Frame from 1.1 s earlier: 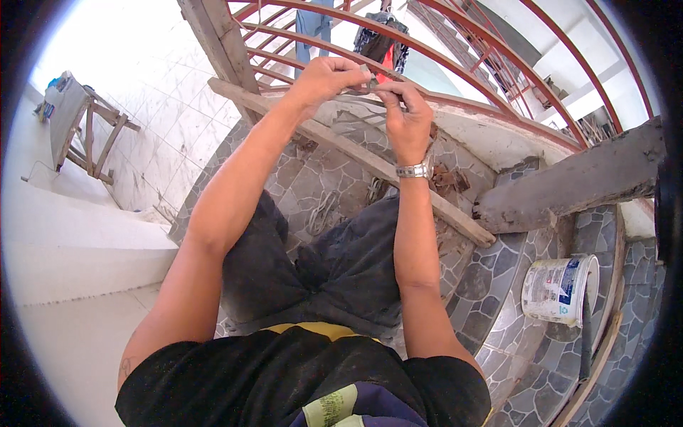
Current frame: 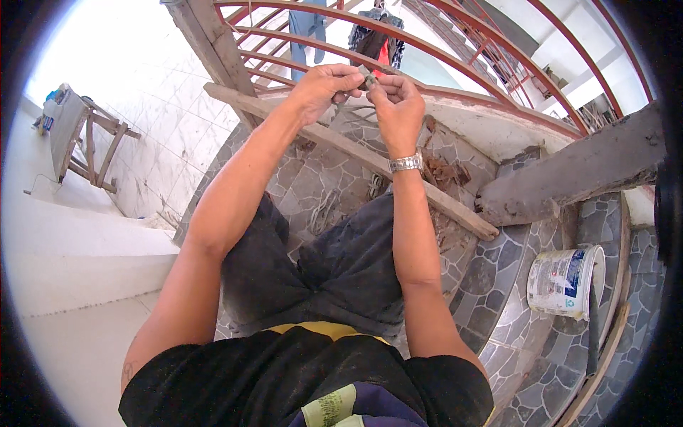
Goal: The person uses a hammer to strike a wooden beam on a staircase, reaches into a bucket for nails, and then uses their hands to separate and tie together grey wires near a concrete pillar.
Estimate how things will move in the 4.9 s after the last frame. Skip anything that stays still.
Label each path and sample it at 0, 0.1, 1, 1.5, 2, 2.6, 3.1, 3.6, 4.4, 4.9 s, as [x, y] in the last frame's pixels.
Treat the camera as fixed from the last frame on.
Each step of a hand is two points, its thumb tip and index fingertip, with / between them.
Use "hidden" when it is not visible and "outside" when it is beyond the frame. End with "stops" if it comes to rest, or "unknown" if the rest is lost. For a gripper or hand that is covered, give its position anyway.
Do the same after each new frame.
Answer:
right hand: [375, 83]/[379, 79] [376, 84]/[380, 80] [379, 80]/[380, 77] [381, 87]/[387, 81] [377, 86]/[383, 84] [372, 90]/[375, 81] [373, 88]/[378, 82] [365, 94]/[367, 81] [371, 86]/[374, 73] [380, 84]/[385, 78]

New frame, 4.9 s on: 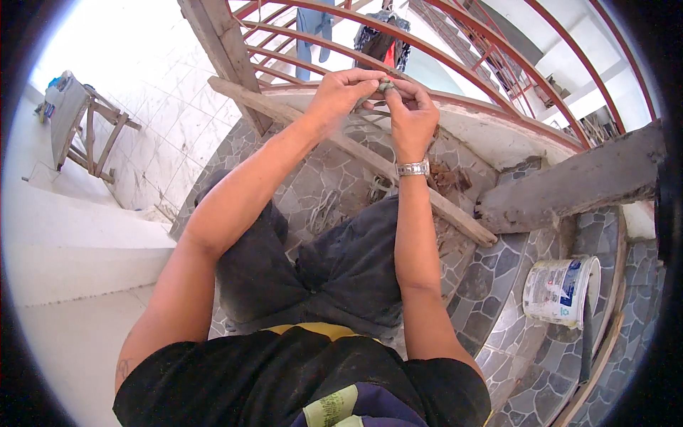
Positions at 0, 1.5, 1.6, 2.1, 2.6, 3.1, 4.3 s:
grey wire strands: [384, 88] [389, 91] [388, 88] [382, 101] [377, 106] [389, 108] [397, 94]
left hand: [377, 80]/[384, 74] [384, 77]/[390, 75] [384, 76]/[391, 73] [392, 83]/[391, 90] [385, 88]/[378, 92] [393, 95]/[398, 94] [378, 89]/[383, 79]
right hand: [391, 88]/[396, 82] [408, 83]/[403, 82] [405, 81]/[399, 79] [399, 87]/[394, 89] [393, 86]/[386, 91] [406, 90]/[399, 93] [409, 89]/[405, 89]

